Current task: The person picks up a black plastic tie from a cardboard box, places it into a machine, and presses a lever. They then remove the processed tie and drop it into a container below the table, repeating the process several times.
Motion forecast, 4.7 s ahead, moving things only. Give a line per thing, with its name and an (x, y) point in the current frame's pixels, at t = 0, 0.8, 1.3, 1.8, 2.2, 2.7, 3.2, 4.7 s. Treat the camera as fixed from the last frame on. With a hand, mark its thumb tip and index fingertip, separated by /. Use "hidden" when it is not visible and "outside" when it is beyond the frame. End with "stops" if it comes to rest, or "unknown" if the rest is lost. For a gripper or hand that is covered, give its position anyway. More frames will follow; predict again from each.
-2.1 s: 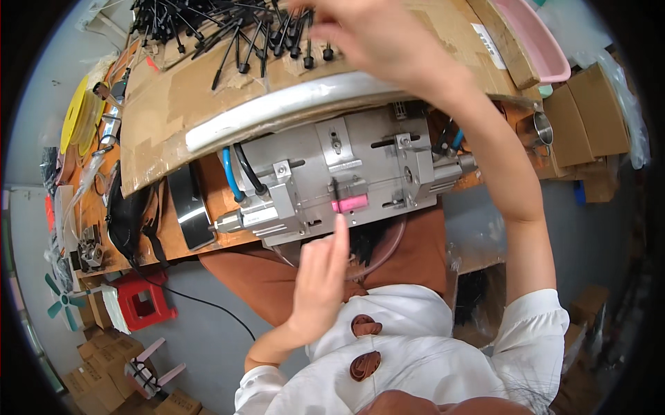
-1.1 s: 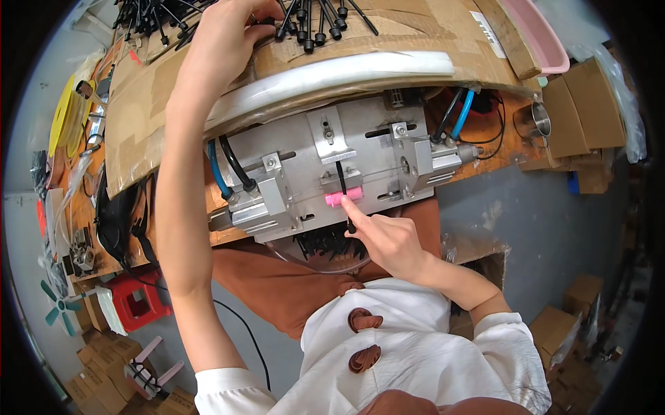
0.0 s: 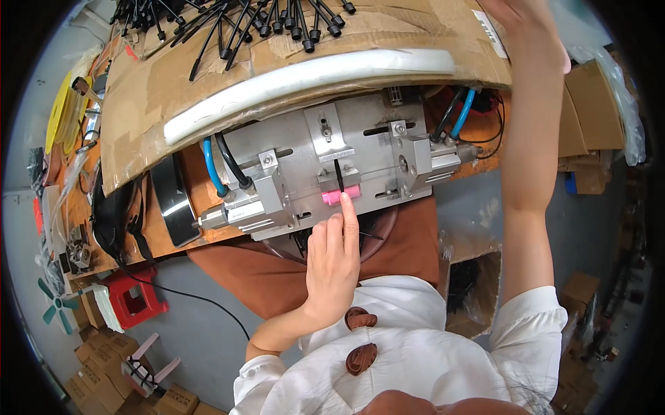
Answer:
black plastic tie: hidden hidden hidden hidden hidden (228, 75) (327, 186) hidden
black plastic tie: hidden hidden hidden hidden hidden outside (489, 35) (347, 196)
left hand: (341, 243)/(345, 194) (281, 33)/(290, 13) (300, 46)/(312, 22) (260, 33)/(264, 31) (271, 46)/(267, 28) (230, 89)/(230, 74) (328, 247)/(334, 204) (281, 203)/(274, 137)
right hand: outside (348, 234)/(343, 200) (380, 68)/(369, 32) outside outside outside (520, 65)/(491, 40) (332, 15)/outside

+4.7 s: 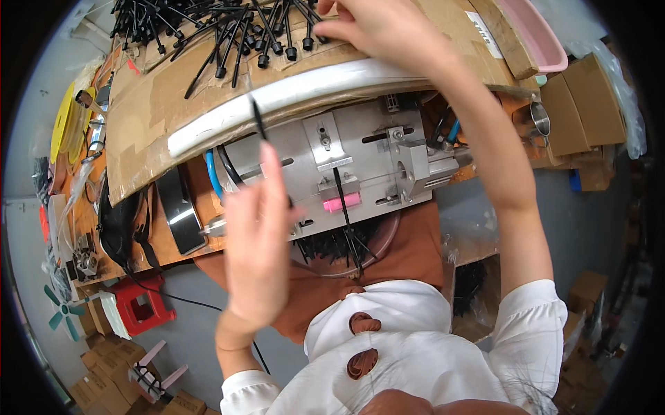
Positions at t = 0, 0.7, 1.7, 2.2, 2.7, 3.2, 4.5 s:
black plastic tie: (259, 122) (337, 184) hidden hidden hidden hidden hidden
black plastic tie: hidden (346, 24) (339, 195) (333, 206) hidden hidden hidden
black plastic tie: hidden hidden (287, 36) (228, 78) (338, 184) hidden hidden
left hand: (280, 211)/(270, 148) (349, 236)/(343, 194) (274, 28)/(286, 19) (232, 115)/(257, 26) (341, 243)/(343, 198) (296, 138)/(307, 81) (343, 248)/(342, 204)
right hand: (322, 25)/(330, 10) (352, 34)/(352, 26) (356, 243)/(343, 207) (331, 22)/(327, 1) (432, 1)/outside (370, 244)/(362, 214) outside

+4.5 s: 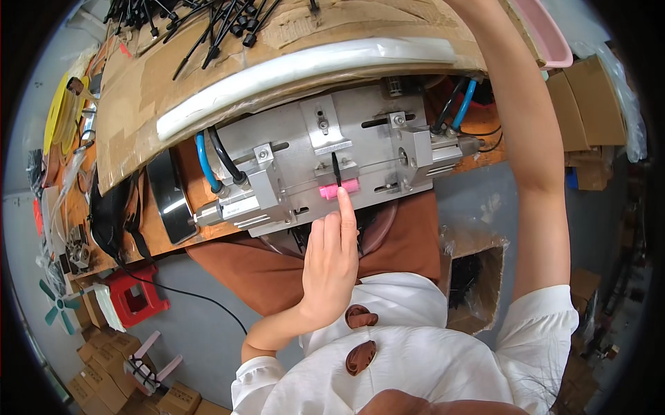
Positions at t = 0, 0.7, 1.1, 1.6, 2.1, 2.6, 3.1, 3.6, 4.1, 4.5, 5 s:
black plastic tie: (263, 21) (260, 15) (270, 57) (342, 176) hidden hidden hidden hidden hidden hidden hidden
black plastic tie: hidden (347, 2) (347, 2) (403, 13) (338, 185) (339, 191) (339, 191) (339, 191) hidden hidden hidden
black plastic tie: hidden hidden hidden hidden hidden hidden hidden (217, 45) (203, 63) (339, 171) (339, 194)
black plastic tie: hidden hidden hidden hidden hidden outside outside outside outside (449, 7) (355, 188)
left hand: (341, 238)/(342, 191) (250, 43)/(257, 25) (277, 126)/(285, 88) (342, 237)/(347, 190) (232, 32)/(233, 6) (212, 42)/(225, 13) outside (211, 89)/(212, 77) (206, 131)/(208, 98) (348, 228)/(345, 187) (293, 67)/(293, 29)
right hand: outside (349, 233)/(342, 199) (356, 180)/(360, 126) (413, 37)/(404, 16) (349, 230)/(340, 193) (338, 16)/(321, 2) outside outside outside (497, 34)/(461, 16) (372, 230)/(361, 197)

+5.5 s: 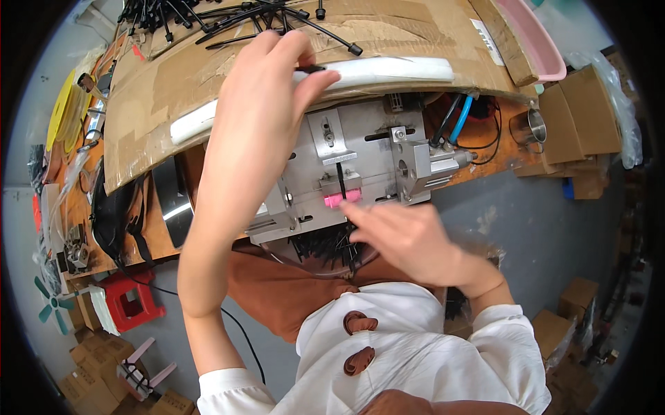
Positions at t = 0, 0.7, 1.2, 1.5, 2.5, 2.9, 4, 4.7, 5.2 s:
black plastic tie: (310, 70) (339, 183) hidden hidden hidden hidden hidden hidden hidden
black plastic tie: (327, 33) (421, 80) (343, 189) (344, 195) hidden hidden hidden hidden hidden
black plastic tie: hidden hidden hidden (252, 45) (334, 187) (340, 180) hidden hidden hidden
black plastic tie: hidden hidden hidden hidden hidden hidden hidden (457, 15) (476, 67)
left hand: (318, 79)/(301, 67) (343, 240)/(345, 196) (267, 26)/(255, 20) (240, 54)/(228, 45) (340, 245)/(340, 201) (345, 237)/(347, 192) (256, 36)/(239, 29) (327, 248)/(333, 202) (335, 239)/(345, 193)
right hand: (362, 223)/(349, 187) (420, 151)/(417, 113) (353, 233)/(344, 196) (374, 196)/(356, 154) (397, 6)/outside (458, 99)/(459, 78) (260, 11)/outside (465, 10)/(438, 1) (439, 148)/(451, 114)

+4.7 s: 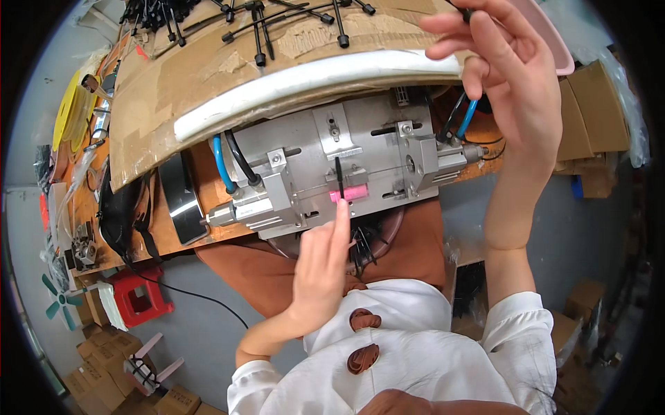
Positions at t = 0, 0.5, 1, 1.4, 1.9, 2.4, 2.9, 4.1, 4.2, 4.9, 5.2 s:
black plastic tie: (462, 12) (483, 65) (350, 187) hidden hidden hidden hidden hidden hidden hidden hidden
black plastic tie: (258, 24) (258, 24) (235, 37) (334, 178) (353, 195) hidden hidden hidden hidden hidden hidden
black plastic tie: (339, 21) (339, 21) (339, 21) (339, 21) (397, 170) (353, 186) (357, 204) hidden hidden hidden hidden
black plastic tie: (258, 37) (258, 37) (258, 37) (258, 37) (258, 37) (257, 40) (321, 175) hidden hidden hidden hidden
black plastic tie: hidden hidden hidden hidden (301, 17) (301, 17) (301, 17) (311, 167) (345, 181) hidden hidden
left hand: (336, 245)/(342, 200) (344, 236)/(354, 191) (220, 49)/(236, 29) (333, 243)/(335, 197) (331, 206)/(335, 154) (246, 80)/(247, 66) (328, 240)/(324, 193) (335, 228)/(331, 187) (347, 240)/(346, 197) (319, 220)/(306, 160) (290, 215)/(271, 159)
right hand: (470, 7)/outside (446, 146)/(458, 112) (355, 236)/(349, 195) (336, 28)/(341, 4) (398, 216)/(392, 185) (373, 226)/(360, 190) outside (378, 98)/(385, 57) (374, 6)/outside (371, 237)/(363, 201) (367, 233)/(356, 193)

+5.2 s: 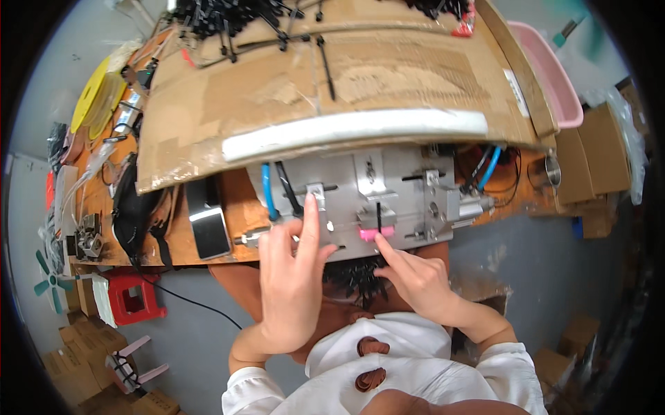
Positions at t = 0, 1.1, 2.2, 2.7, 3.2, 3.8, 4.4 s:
black plastic tie: hidden (300, 45) (380, 231) hidden hidden hidden hidden
black plastic tie: hidden (388, 46) (407, 221) (385, 228) hidden hidden hidden
black plastic tie: hidden (416, 121) (416, 121) (416, 121) (342, 79) (472, 117) (397, 227)
black plastic tie: hidden hidden hidden (298, 40) (270, 106) (374, 217) (383, 231)
left hand: (319, 247)/(312, 194) (274, 62)/(282, 56) (362, 279)/(370, 233) (325, 196)/(346, 140) (263, 108)/(261, 93) (366, 271)/(376, 237) (327, 158)/(349, 118)
right hand: (384, 267)/(381, 231) (378, 16)/(369, 1) (396, 266)/(412, 228) (411, 244)/(409, 209) (377, 61)/(377, 57) (494, 163)/(476, 126) (395, 269)/(401, 236)

